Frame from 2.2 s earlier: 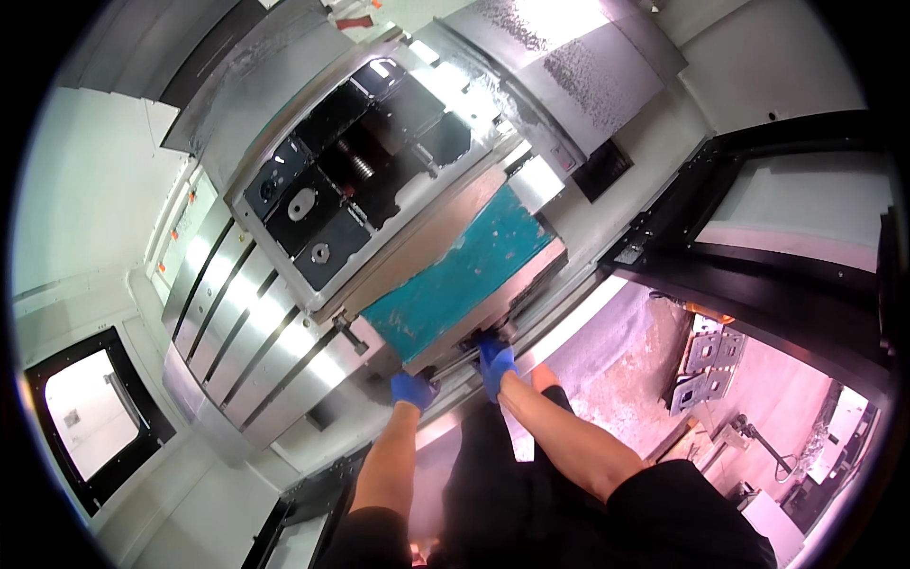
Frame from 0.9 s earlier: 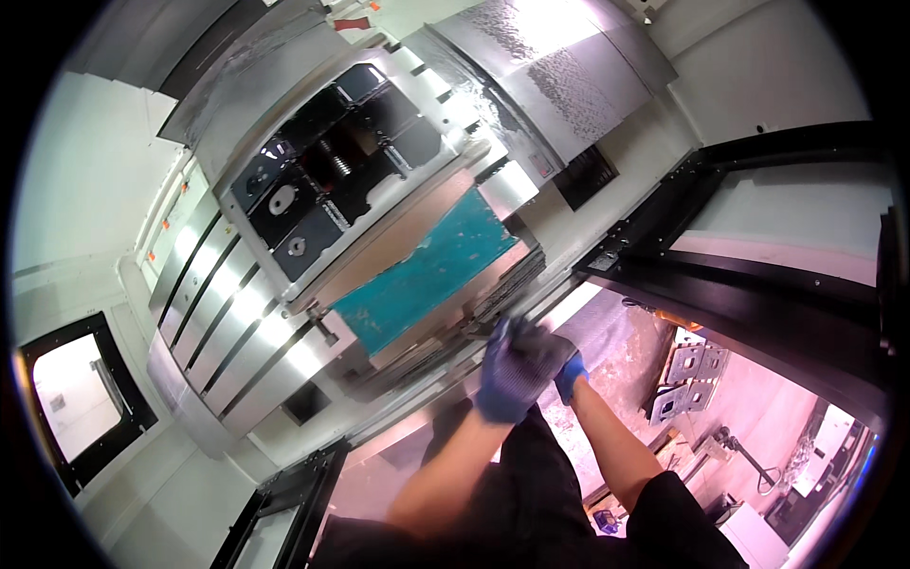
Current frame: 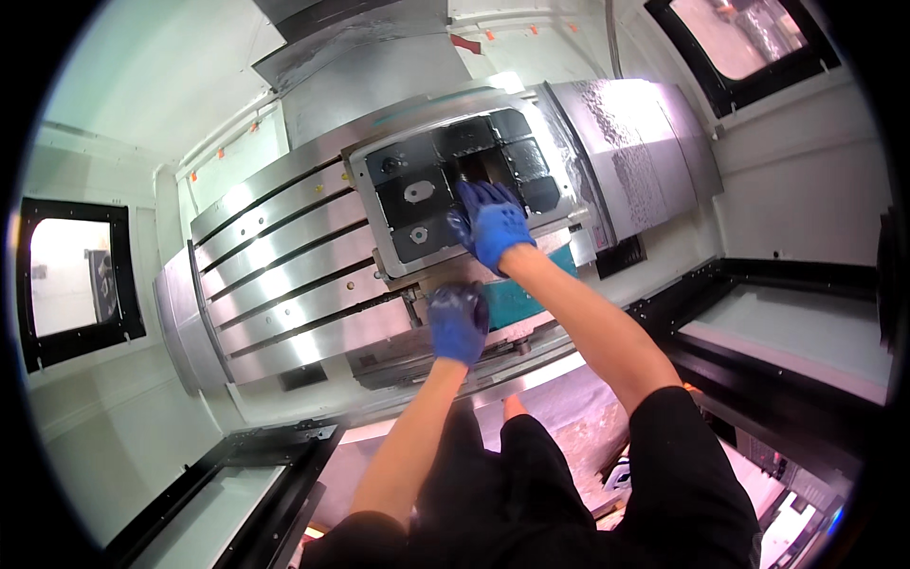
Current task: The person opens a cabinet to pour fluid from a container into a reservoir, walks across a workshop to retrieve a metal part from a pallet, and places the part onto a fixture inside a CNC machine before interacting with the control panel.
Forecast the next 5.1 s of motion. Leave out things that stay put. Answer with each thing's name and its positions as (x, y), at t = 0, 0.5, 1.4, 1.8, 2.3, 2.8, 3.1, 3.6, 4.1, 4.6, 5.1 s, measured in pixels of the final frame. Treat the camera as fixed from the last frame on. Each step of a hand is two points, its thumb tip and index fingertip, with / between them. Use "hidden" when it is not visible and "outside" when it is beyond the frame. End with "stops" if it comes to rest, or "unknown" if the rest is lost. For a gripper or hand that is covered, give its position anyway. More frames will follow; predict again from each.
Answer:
black cast plate with machined silver rim: (458, 185) (458, 185) (567, 327) (575, 491) (458, 553) (438, 518) (464, 513) (486, 507) (508, 518) (554, 511) (615, 507)
left hand: (476, 300)/(476, 294) (483, 290)/(480, 289) (478, 280)/(474, 275) (464, 304)/(468, 287) (504, 402)/(507, 401) (559, 390)/(560, 387) (595, 402)/(592, 393) (598, 415)/(595, 409) (613, 443)/(612, 437) (633, 423)/(628, 420) (615, 445)/(610, 439)
right hand: (454, 212)/(464, 185) (434, 204)/(470, 208) (583, 326)/(580, 328) (587, 473)/(560, 495) (470, 543)/(451, 540) (422, 513)/(418, 502) (441, 507)/(442, 497) (479, 496)/(479, 488) (508, 506)/(508, 499) (543, 508)/(542, 501) (612, 503)/(601, 503)

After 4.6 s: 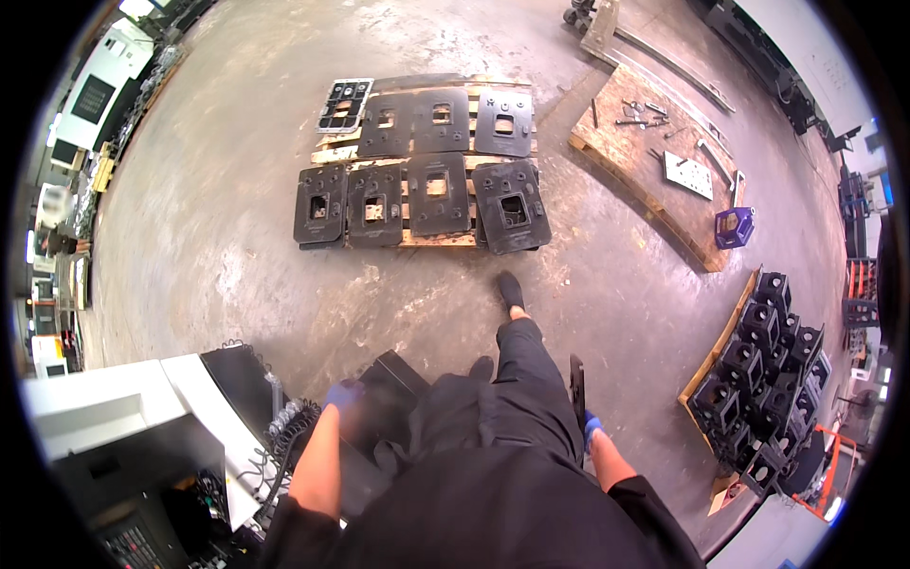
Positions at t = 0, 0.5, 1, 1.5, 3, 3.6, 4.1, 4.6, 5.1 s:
black cast plate with machined silver rim: (577, 395) (560, 238) (507, 185) (507, 203) (478, 216) (478, 216) (478, 216) hidden hidden
all-black ribbed cast plate: (438, 195) (438, 195) (438, 195) (438, 195) (452, 184) (449, 222) (438, 384) (430, 541) outside
left hand: (360, 384)/(361, 389) (383, 438)/(383, 441) (405, 326)/(406, 329) (418, 313)/(421, 312) (469, 399)/(477, 402) (418, 279)/(433, 280) (461, 427)/(460, 410) (479, 550)/(467, 537) outside
right hand: (577, 407)/(562, 415) (555, 245)/(563, 261) (503, 202)/(516, 210) (525, 223)/(528, 222) (442, 182)/(442, 188) (461, 190)/(461, 197) (420, 343)/(430, 350) (404, 537)/(414, 538) outside

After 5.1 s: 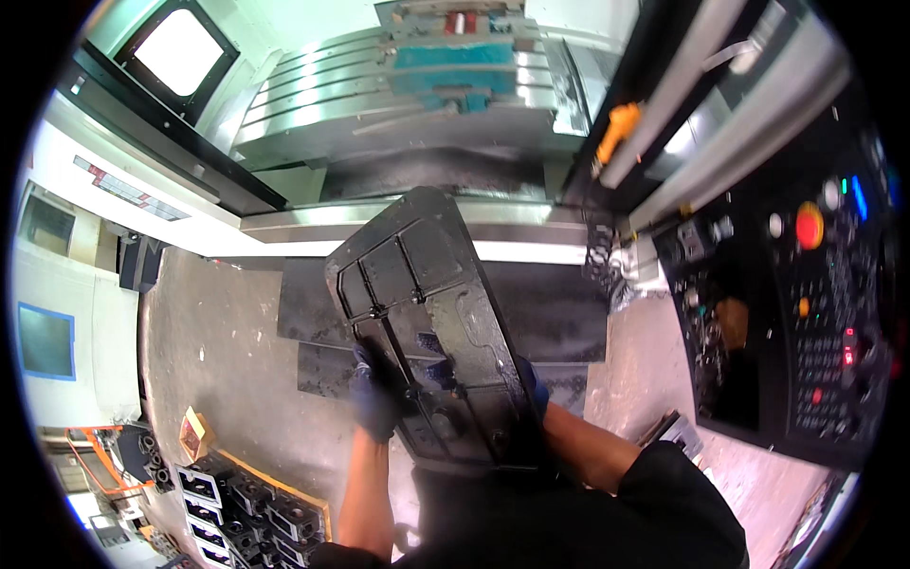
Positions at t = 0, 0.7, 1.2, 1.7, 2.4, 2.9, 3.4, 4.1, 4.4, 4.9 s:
all-black ribbed cast plate: (434, 334) (388, 73) (472, 64) (468, 19) (442, 29) (451, 106) (443, 65) (465, 38) stops
left hand: (361, 347)/(382, 333) (300, 76)/(329, 91) (352, 104)/(374, 98) (388, 29)/(406, 39) (373, 24)/(390, 33) (365, 106)/(374, 121) (365, 49)/(367, 64) (406, 33)/(395, 53) (396, 29)/(381, 31) (403, 35)/(389, 54)
right hand: (469, 365)/(444, 370) (481, 45)/(447, 53) (546, 47)/(520, 56) (529, 5)/(519, 14) (478, 27)/(476, 31) (523, 103)/(543, 116) (539, 66)/(540, 79) (538, 34)/(548, 50) outside/(569, 9) (531, 35)/(538, 49)

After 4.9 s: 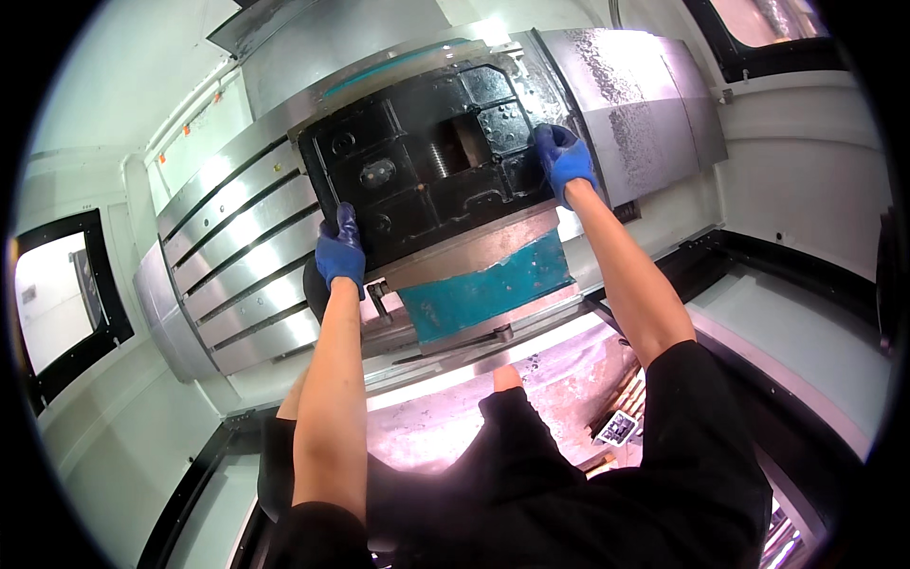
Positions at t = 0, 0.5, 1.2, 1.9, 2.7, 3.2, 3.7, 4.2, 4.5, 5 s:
all-black ribbed cast plate: (427, 159) (431, 161) (436, 173) (435, 181) (422, 170) (424, 165) (423, 165) (454, 149) (482, 142) (502, 132)
left hand: (347, 206)/(336, 223) (351, 201)/(340, 226) (328, 135)/(296, 150) (327, 132)/(296, 153) (333, 188)/(313, 207) (337, 190)/(327, 213) (338, 190)/(328, 214) (287, 217)/(294, 222) (313, 210)/(311, 202) (350, 180)/(345, 171)
right hand: (538, 129)/(541, 134) (534, 91)/(547, 119) (525, 67)/(539, 101) (525, 61)/(536, 94) (536, 121)/(546, 144) (537, 120)/(545, 145) (534, 125)/(543, 144) (552, 123)/(557, 130) (573, 114)/(568, 117) (583, 113)/(582, 113)

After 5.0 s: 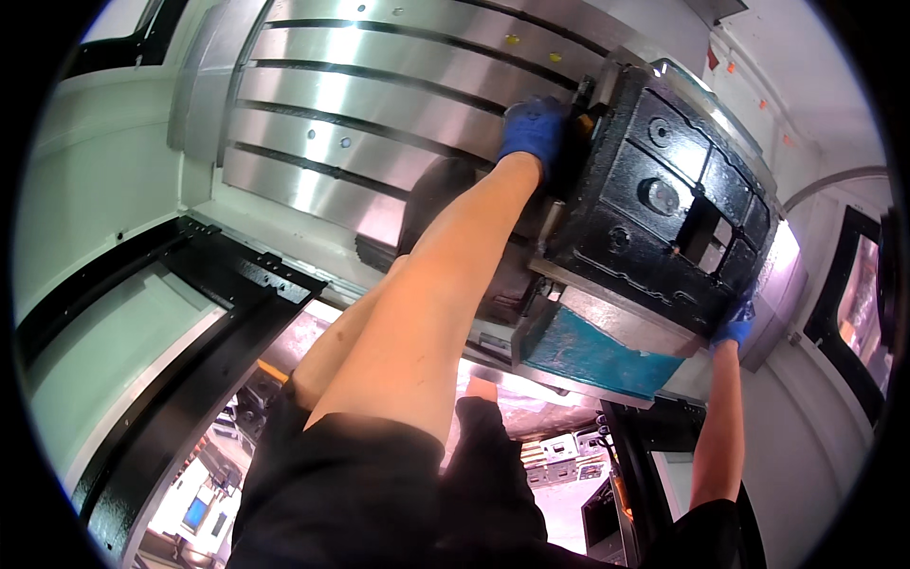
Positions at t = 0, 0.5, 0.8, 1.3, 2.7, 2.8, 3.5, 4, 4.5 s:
all-black ribbed cast plate: (671, 211) (642, 202) (636, 203) (642, 202) (649, 186) stops
small brown shim: hidden hidden hidden hidden (698, 323) (707, 319) (703, 281) (709, 284) (690, 262)
left hand: (560, 128)/(563, 114) (556, 111)/(552, 110) (561, 121)/(557, 117) (532, 119)/(526, 99) (673, 344)/(698, 323) (659, 324)/(687, 300) (630, 299)/(661, 272) stops
right hand: (749, 281)/(742, 273) (741, 282)/(735, 273) (738, 279)/(732, 273) (744, 278)/(730, 272) (703, 350)/(703, 335) (712, 336)/(709, 326) (711, 300)/(704, 299) (715, 303)/(709, 301) (688, 292)/(689, 286)

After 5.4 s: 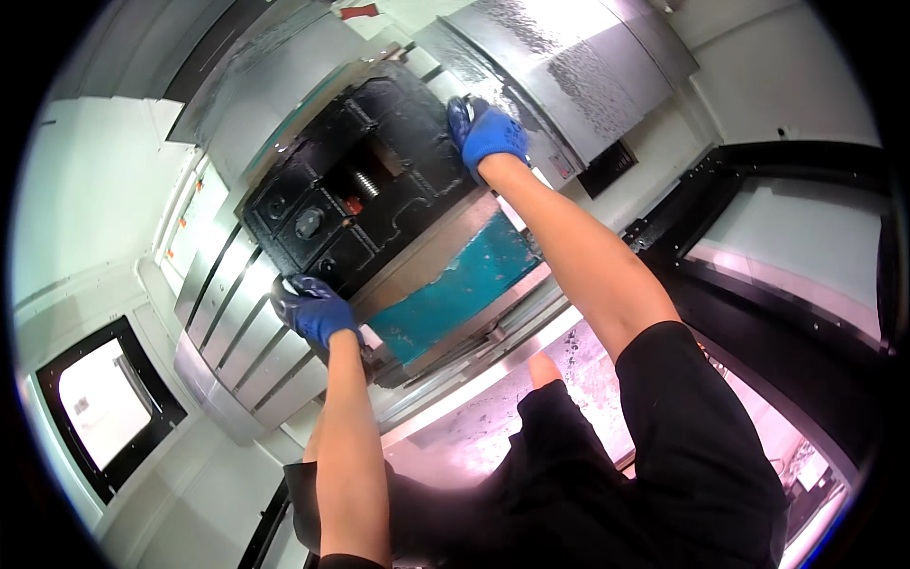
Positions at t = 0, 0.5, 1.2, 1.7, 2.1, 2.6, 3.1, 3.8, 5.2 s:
metal vise wrench: hidden hidden (454, 370) (447, 387) (530, 331) (497, 359) (500, 293) (473, 332) (437, 305)
left hand: (307, 274)/(293, 272) (306, 269)/(312, 286) (315, 332)/(333, 317) (401, 397)/(406, 380) (587, 320)/(581, 311) (526, 366)/(499, 349) (505, 426)/(496, 416) (479, 333)/(469, 306) (414, 322)/(409, 337)
right hand: (456, 105)/(476, 118) (434, 105)/(466, 119) (571, 262)/(567, 251) (462, 337)/(448, 349) (624, 337)/(625, 316) (583, 270)/(594, 235) (506, 296)/(518, 269) (477, 330)/(477, 318) (527, 526)/(528, 521)

